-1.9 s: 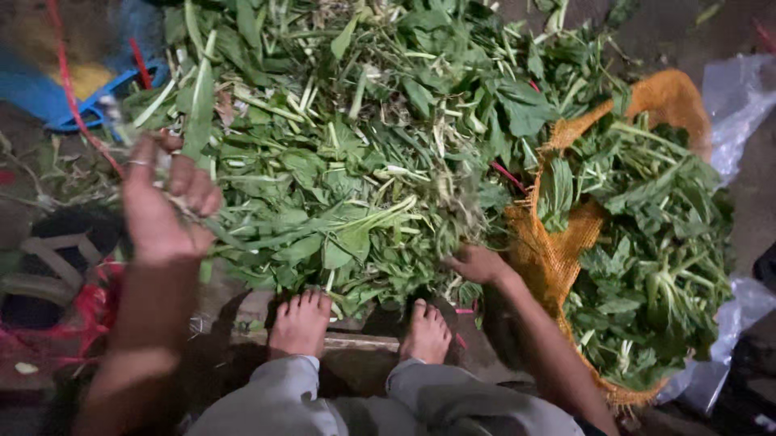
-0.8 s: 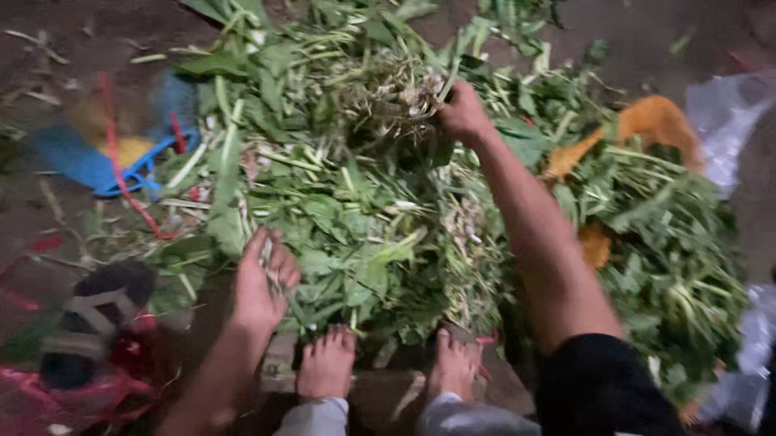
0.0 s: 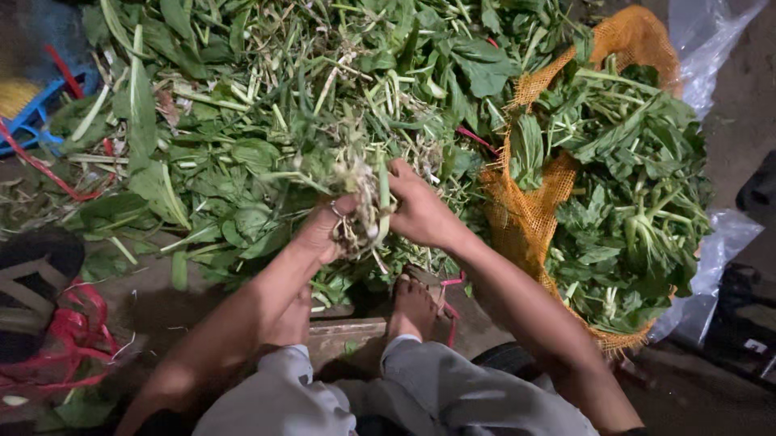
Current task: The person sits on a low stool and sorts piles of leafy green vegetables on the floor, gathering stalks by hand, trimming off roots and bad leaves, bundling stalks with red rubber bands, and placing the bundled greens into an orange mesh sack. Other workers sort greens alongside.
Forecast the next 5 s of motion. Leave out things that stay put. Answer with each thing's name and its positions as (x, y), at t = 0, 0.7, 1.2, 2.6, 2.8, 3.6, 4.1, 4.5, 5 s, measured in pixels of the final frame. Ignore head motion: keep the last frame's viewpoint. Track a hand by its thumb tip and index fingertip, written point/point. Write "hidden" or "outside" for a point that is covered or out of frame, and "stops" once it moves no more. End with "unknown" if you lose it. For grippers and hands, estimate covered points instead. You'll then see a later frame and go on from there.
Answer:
bunch of green stalks and root scraps: (360, 206) (131, 141) outside (323, 174) (333, 172) (398, 200) (336, 215) (347, 208) (336, 146)
left hand: (347, 197)/(371, 189) (90, 128)/(119, 116) outside (304, 163)/(328, 153) (336, 172)/(347, 164) (390, 200)/(401, 190) (314, 246)/(325, 214) (341, 223)/(351, 220) (359, 199)/(345, 155)
right hand: (375, 216)/(366, 181) (355, 73)/(361, 69) (265, 62)/(275, 23) (363, 181)/(359, 152) (373, 224)/(359, 180) (404, 149)/(386, 144) (340, 265)/(361, 171) (376, 235)/(365, 186) (358, 238)/(336, 149)

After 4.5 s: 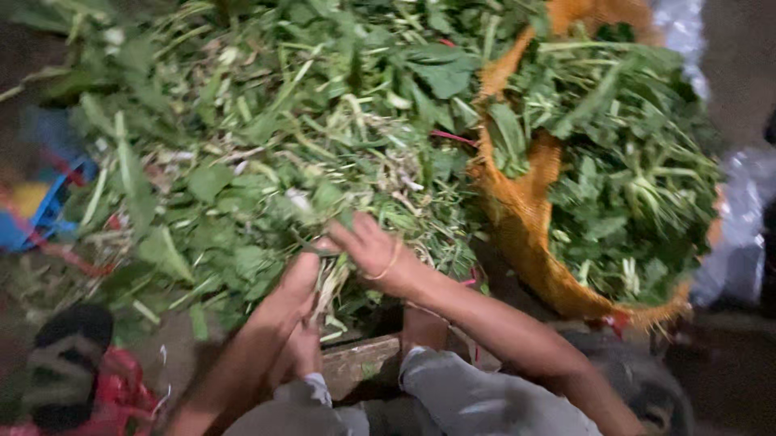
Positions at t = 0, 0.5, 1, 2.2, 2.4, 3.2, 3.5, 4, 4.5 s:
bunch of green stalks and root scraps: (325, 242) (279, 191) outside (124, 244) (124, 244) hidden hidden hidden hidden
blue and yellow broom head: (27, 194) (27, 194) (27, 194) (8, 167) outside outside outside outside outside
left hand: (323, 258)/(335, 252) (321, 235)/(301, 195) outside outside (305, 288)/(281, 271) outside/(38, 94) outside outside outside
right hand: (357, 264)/(330, 219) (315, 279)/(262, 199) (312, 249)/(276, 199) unknown

